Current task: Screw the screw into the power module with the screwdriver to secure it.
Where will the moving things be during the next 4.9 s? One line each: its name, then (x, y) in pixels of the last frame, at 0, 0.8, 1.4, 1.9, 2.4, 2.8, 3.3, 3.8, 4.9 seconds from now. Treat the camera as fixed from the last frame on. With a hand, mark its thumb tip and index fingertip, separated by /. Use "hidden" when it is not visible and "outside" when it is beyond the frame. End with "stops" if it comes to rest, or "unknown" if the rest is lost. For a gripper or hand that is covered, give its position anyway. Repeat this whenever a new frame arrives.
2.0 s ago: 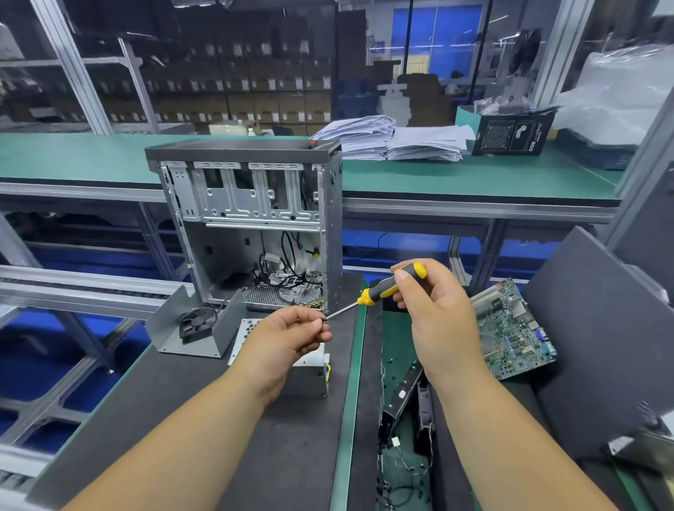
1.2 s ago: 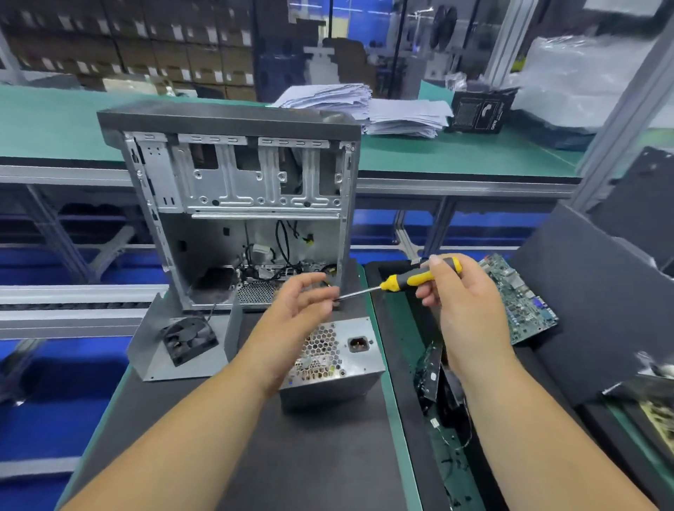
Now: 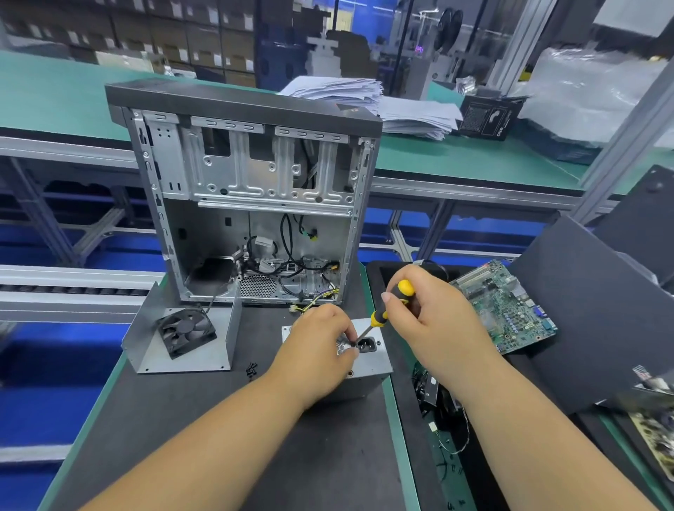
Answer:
yellow and black screwdriver: (383, 313) (367, 314) (366, 319) (372, 311) (371, 314) (367, 311) (374, 309) (367, 315) (372, 316)
right hand: (385, 295)/(393, 306) (361, 283)/(362, 271) (364, 288)/(351, 239) (361, 279)/(365, 242) (362, 272)/(373, 253) (361, 275)/(361, 250) (364, 271)/(379, 261) (362, 280)/(367, 260) (365, 274)/(387, 280)

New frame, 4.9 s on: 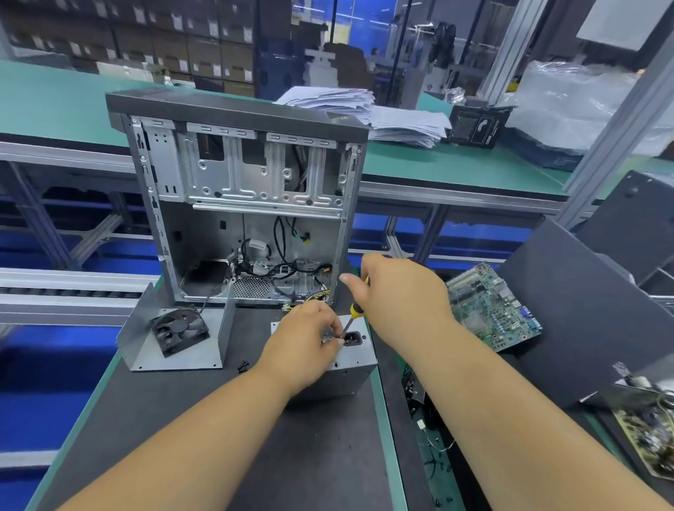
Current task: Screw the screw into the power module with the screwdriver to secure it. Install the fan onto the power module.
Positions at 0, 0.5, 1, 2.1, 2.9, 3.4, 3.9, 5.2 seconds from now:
yellow and black screwdriver: (356, 311) (353, 310) (353, 307) (349, 304) (304, 270) (330, 283) (335, 336) (400, 368)
silver power supply module: (341, 360) (338, 359) (338, 363) (333, 358) (304, 348) (304, 348) (325, 375) (320, 413)
black square cooling fan: (180, 331) (180, 331) (180, 331) (180, 331) (194, 324) (193, 326) (185, 330) (302, 378)
left hand: (341, 339)/(340, 337) (341, 339)/(340, 336) (342, 340)/(340, 337) (339, 342)/(340, 332) (205, 344)/(182, 303) (181, 340)/(176, 309) (213, 347)/(175, 309) (297, 343)/(318, 357)
right hand: (349, 270)/(371, 276) (350, 283)/(354, 273) (348, 274)/(363, 276) (341, 285)/(357, 292) (304, 249)/(312, 255) (328, 296)/(306, 293) (315, 373)/(321, 340) (369, 342)/(348, 313)

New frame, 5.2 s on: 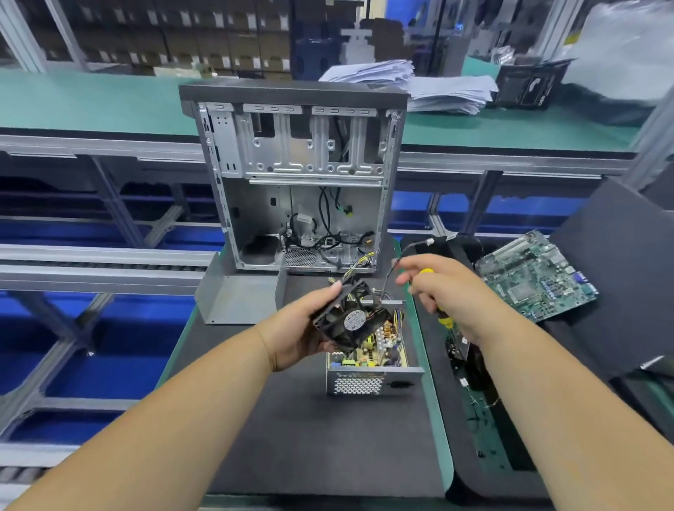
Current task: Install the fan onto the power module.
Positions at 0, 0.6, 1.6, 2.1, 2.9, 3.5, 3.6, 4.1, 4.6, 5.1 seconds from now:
yellow and black screwdriver: (440, 312) (412, 286) (393, 333) (395, 347) (393, 340) (389, 339) (390, 339) (389, 347) (387, 350) (386, 354)
black square cooling fan: (352, 317) (369, 327) (356, 344) (362, 357) (361, 359) (359, 358) (360, 357) (355, 358) stops
left hand: (346, 288)/(364, 304) (370, 294)/(365, 321) (343, 354)/(348, 339) (344, 358)/(351, 349) (343, 357)/(351, 349) (341, 359)/(351, 351) (340, 358)/(351, 350) (337, 359)/(345, 353) stops
right hand: (411, 288)/(391, 266) (380, 296)/(380, 295) (374, 349)/(375, 340) (379, 368)/(380, 355) (372, 356)/(377, 356) (371, 354)/(379, 354) (372, 355)/(380, 355) (368, 355)/(374, 359) (367, 352)/(368, 355) (368, 356)/(371, 360)

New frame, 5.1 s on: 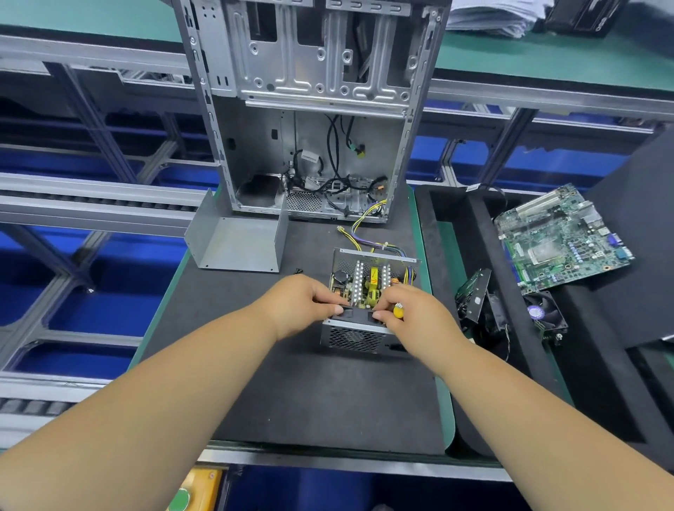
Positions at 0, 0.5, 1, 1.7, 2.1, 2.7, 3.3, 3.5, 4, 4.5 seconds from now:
yellow and black screwdriver: (398, 312) (397, 314) (412, 316) (272, 299) (255, 314) stops
silver power supply module: (370, 302) (369, 302) (370, 313) (354, 292) (354, 292) (352, 312) (348, 314) (359, 321) (366, 320) (361, 317)
black square cooling fan: (359, 315) (353, 315) (370, 336) (354, 345) (345, 350) (359, 332) (378, 331) (382, 333) (384, 331) (374, 334)
left hand: (341, 309)/(349, 304) (335, 309)/(328, 319) (332, 321)/(344, 327) (282, 271)/(297, 280) (269, 312)/(255, 313) (340, 307)/(348, 264) (335, 298)/(321, 286) (360, 330)/(376, 274) (365, 340)/(380, 294) (368, 345)/(382, 295)
right hand: (375, 312)/(379, 317) (375, 309)/(370, 315) (386, 317)/(386, 318) (284, 323)/(263, 323) (298, 304)/(289, 274) (344, 340)/(403, 303) (369, 351)/(403, 303) (374, 351)/(401, 302) (383, 347)/(402, 299) (370, 349)/(388, 310)

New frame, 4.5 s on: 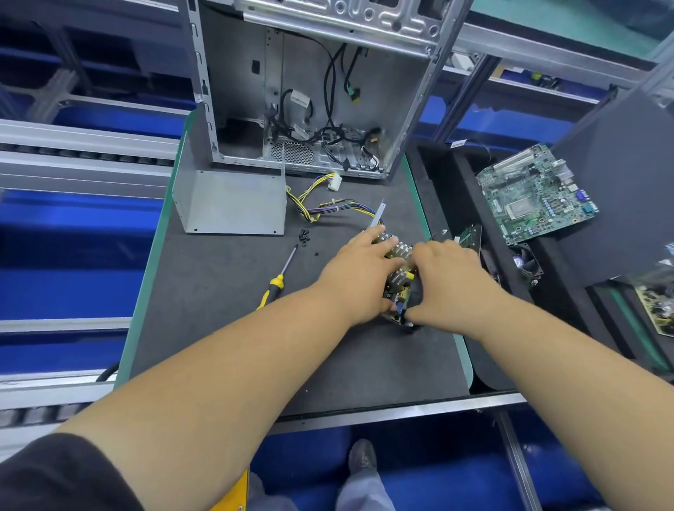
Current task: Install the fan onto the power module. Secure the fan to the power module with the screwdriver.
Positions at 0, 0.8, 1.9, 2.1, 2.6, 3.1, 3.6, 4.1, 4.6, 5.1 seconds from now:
silver power supply module: (400, 278) (405, 278) (413, 278) (433, 274) (431, 269) (411, 236) (407, 228) (408, 227) (400, 216) (400, 219)
black square cooling fan: (414, 294) (419, 294) (429, 290) (437, 273) (423, 284) (391, 239) (391, 229) (395, 226) (391, 207) (394, 210)
left hand: (397, 305)/(405, 254) (396, 302)/(403, 254) (393, 275)/(403, 247) (459, 285)/(423, 265) (423, 293)/(415, 267) (364, 210)/(370, 210) (363, 194)/(366, 204) (363, 192)/(372, 202) (362, 178)/(356, 187) (293, 281)/(266, 270)
right hand: (405, 308)/(420, 269) (416, 310)/(427, 264) (455, 241)/(434, 247) (461, 271)/(425, 264) (439, 258)/(417, 253) (419, 208)/(397, 213) (423, 200)/(400, 204) (420, 200)/(400, 207) (418, 188)/(400, 199) (419, 191)/(400, 200)

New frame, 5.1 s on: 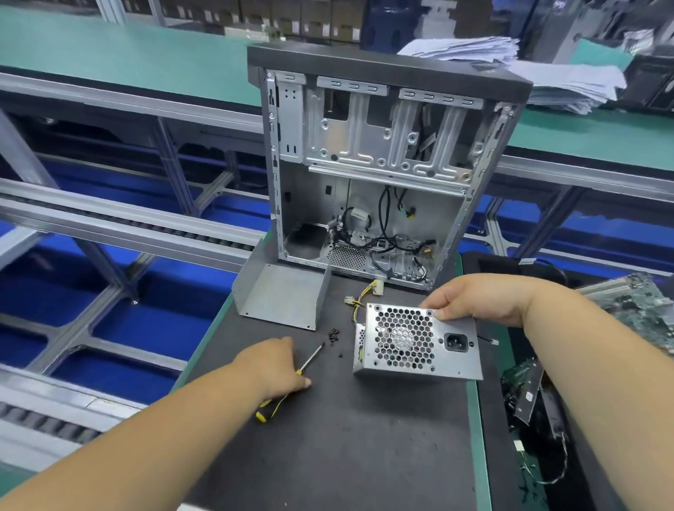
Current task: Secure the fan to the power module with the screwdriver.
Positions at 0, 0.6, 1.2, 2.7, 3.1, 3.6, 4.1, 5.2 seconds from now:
yellow and black screwdriver: (286, 387) (355, 305) (401, 272) (426, 271) (441, 274) (435, 287) (435, 293) (471, 276)
left hand: (308, 379)/(288, 363) (350, 281)/(349, 287) (401, 263)/(396, 271) (343, 272)/(343, 269) (356, 277)/(363, 272) (353, 282)/(363, 276) (354, 288)/(361, 285) (404, 305)/(399, 305)
right hand: (439, 318)/(419, 322) (436, 313)/(429, 297) (418, 284)/(414, 275) (441, 272)/(433, 275) (459, 275)/(448, 274) (450, 279)/(445, 281) (446, 287)/(443, 286) (475, 277)/(477, 277)

